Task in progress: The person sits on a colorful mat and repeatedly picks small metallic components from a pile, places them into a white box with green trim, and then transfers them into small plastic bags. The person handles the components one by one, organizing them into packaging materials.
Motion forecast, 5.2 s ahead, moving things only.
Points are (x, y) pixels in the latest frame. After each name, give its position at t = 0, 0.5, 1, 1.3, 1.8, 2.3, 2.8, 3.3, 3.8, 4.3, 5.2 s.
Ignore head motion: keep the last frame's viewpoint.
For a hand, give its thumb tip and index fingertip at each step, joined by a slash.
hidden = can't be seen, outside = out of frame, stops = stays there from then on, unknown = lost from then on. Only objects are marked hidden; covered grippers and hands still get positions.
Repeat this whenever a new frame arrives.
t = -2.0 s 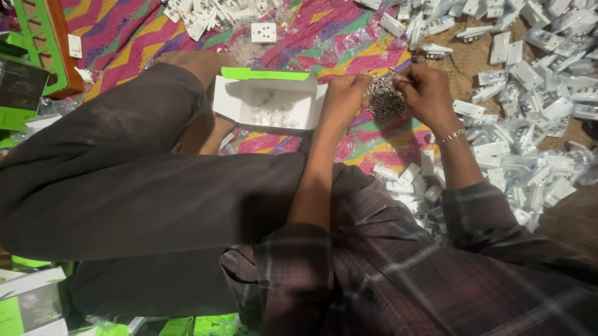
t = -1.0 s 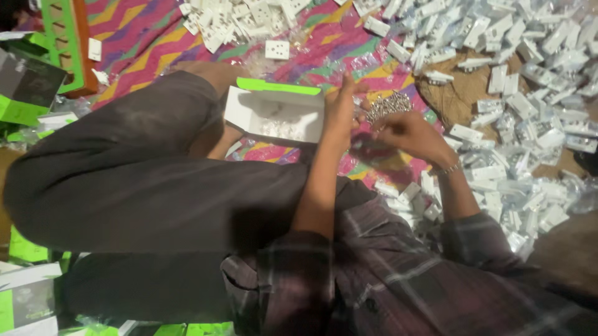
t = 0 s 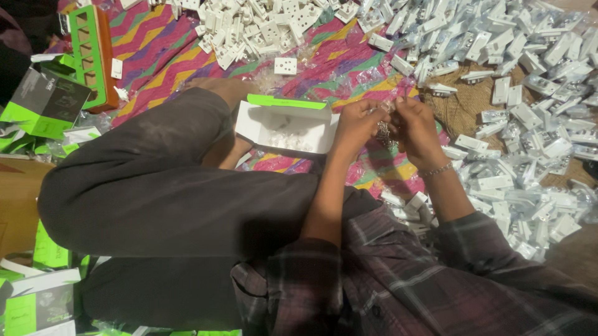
small orange-handled screwdriver: (406, 99) (409, 100) hidden hidden hidden (422, 114) hidden hidden hidden (447, 133) (428, 128)
small metal components: (383, 110) (386, 108) (381, 110) (381, 117) (397, 131) (381, 121) (377, 126) (373, 131) hidden hidden (399, 135)
left hand: (384, 111)/(386, 110) (388, 111)/(385, 119) (383, 105)/(383, 104) (379, 113)/(379, 111) (396, 126)/(397, 121) (392, 118)/(391, 113) (400, 130)/(398, 131) (371, 120)/(369, 118) (384, 138)/(383, 146) (382, 120)/(391, 135) (399, 121)/(404, 133)
right hand: (399, 98)/(396, 116) (393, 103)/(390, 114) (392, 119)/(386, 115) (386, 128)/(383, 117) (404, 115)/(398, 112) (403, 111)/(389, 112) (473, 50)/(462, 66) (380, 145)/(385, 127) (404, 136)/(407, 130) (412, 136)/(412, 135) (404, 134)/(397, 132)

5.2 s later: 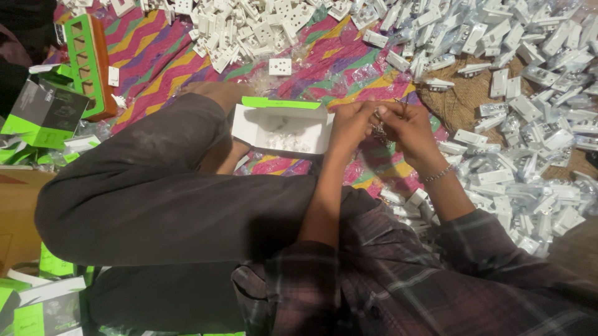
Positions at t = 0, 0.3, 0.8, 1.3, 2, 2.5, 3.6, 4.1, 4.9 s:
small orange-handled screwdriver: (406, 104) (411, 101) (413, 96) hidden hidden hidden hidden hidden (419, 66)
small metal components: (376, 114) (378, 111) (370, 106) (370, 99) (377, 106) (381, 111) hidden hidden (386, 75)
left hand: (375, 99)/(382, 112) (382, 103)/(383, 105) (382, 102)/(382, 103) (379, 95)/(380, 96) (391, 104)/(392, 99) (395, 104)/(387, 89) (415, 70)/(408, 78) (401, 83)/(392, 95) (400, 60)/(399, 77)
right hand: (380, 112)/(373, 111) (388, 106)/(385, 110) (388, 97)/(387, 102) (397, 113)/(388, 100) (393, 94)/(390, 84) (403, 99)/(400, 100) (410, 71)/(409, 69) (397, 63)/(390, 85) (397, 68)/(377, 65)

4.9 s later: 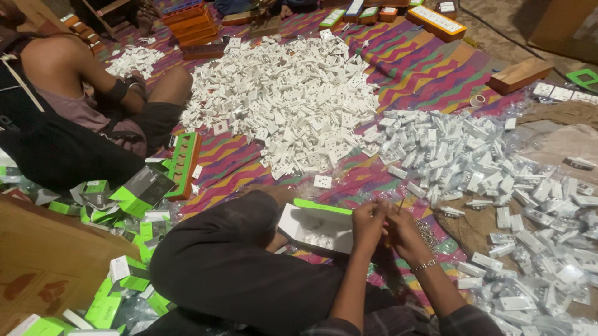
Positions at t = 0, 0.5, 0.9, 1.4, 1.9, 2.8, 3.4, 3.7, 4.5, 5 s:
small orange-handled screwdriver: (400, 207) (398, 223) (397, 236) (395, 251) hidden hidden hidden hidden hidden (423, 216)
small metal components: (378, 210) hidden hidden hidden hidden hidden (403, 216) (391, 213) (397, 211) (402, 210)
left hand: (386, 202)/(387, 212) (397, 226)/(395, 232) (381, 207)/(379, 209) (393, 213)/(390, 219) (396, 229)/(392, 228) (379, 202)/(392, 217) (404, 216)/(404, 219) (396, 210)/(397, 211) (411, 235)/(417, 224) (408, 208)/(401, 203)
right hand: (385, 206)/(374, 203) (397, 204)/(396, 203) (389, 280)/(385, 272) (395, 217)/(387, 218) (406, 243)/(413, 246) (389, 233)/(389, 219) (409, 215)/(408, 218) (415, 214)/(406, 210) (407, 202)/(403, 200) (413, 210)/(410, 213)

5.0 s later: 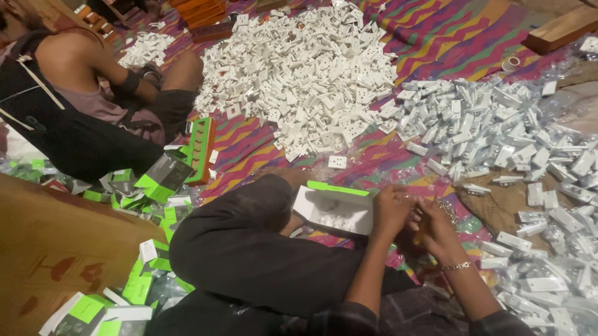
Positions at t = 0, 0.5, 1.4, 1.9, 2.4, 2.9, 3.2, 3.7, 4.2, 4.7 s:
small orange-handled screwdriver: (433, 204) (425, 202) hidden hidden (421, 234) (425, 242) (429, 237) hidden hidden hidden
small metal components: (407, 199) (394, 200) (405, 204) (403, 202) (402, 200) (419, 209) (418, 210) (416, 211) (415, 212) (396, 209)
left hand: (414, 197)/(407, 190) (405, 197)/(405, 195) (408, 195)/(402, 203) (430, 230)/(424, 230) (411, 197)/(409, 197) (424, 211)/(418, 202) (418, 213)/(413, 210) (423, 209)/(416, 208) (422, 208)/(417, 208) (386, 185)/(400, 193)
right hand: (421, 198)/(418, 201) (411, 194)/(400, 188) (413, 193)/(405, 198) (431, 185)/(432, 191) (420, 212)/(412, 206) (431, 203)/(425, 209) (437, 211)/(432, 215) (444, 207)/(445, 203) (436, 206)/(439, 207) (414, 215)/(411, 212)

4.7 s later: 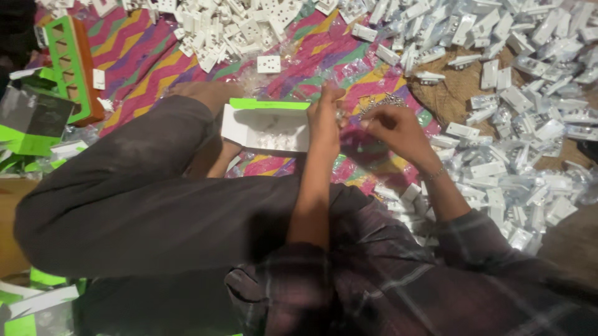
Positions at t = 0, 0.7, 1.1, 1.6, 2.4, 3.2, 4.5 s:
small orange-handled screwdriver: hidden (385, 99) (396, 95) (397, 95) hidden hidden hidden
small metal components: (340, 116) (356, 110) (365, 103) (371, 104) hidden (369, 105) (373, 87)
left hand: (325, 84)/(344, 93) (351, 97)/(362, 106) (373, 104)/(373, 101) (375, 106)/(374, 107) (371, 104)/(373, 101) (382, 99)/(374, 87) (373, 82)/(369, 84)
right hand: (362, 123)/(359, 118) (364, 103)/(367, 104) (376, 100)/(376, 103) (388, 91)/(382, 101) (371, 116)/(365, 121) (393, 103)/(376, 95) (378, 91)/(372, 92)

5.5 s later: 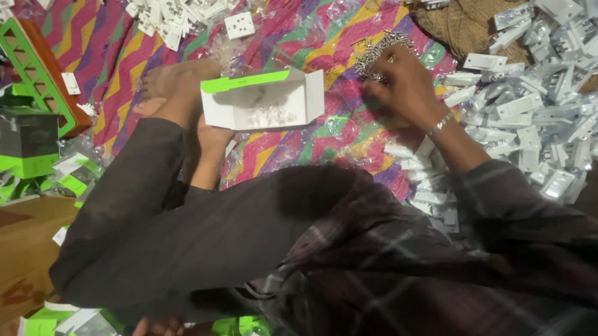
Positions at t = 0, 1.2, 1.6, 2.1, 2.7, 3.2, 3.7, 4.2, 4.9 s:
small metal components: hidden hidden hidden hidden (392, 78) (388, 87) (386, 83) (382, 86) (397, 94)
small clear plastic bag: hidden (359, 134) (367, 136) (361, 136) (429, 71) (424, 76) (417, 77) (416, 79) (422, 88)
left hand: (174, 60)/(177, 53) (175, 62)/(166, 51) (175, 70)/(161, 59) (214, 298)/(203, 292) (422, 67)/(417, 57) (417, 72)/(411, 68) (414, 70)/(408, 64) (417, 72)/(409, 79) (428, 86)/(418, 71)
right hand: (368, 88)/(370, 76) (354, 117)/(357, 121) (373, 155)/(374, 138) (368, 146)/(370, 142) (431, 67)/(425, 69) (426, 62)/(423, 68) (418, 77)/(411, 72) (419, 75)/(416, 70) (427, 92)/(419, 87)

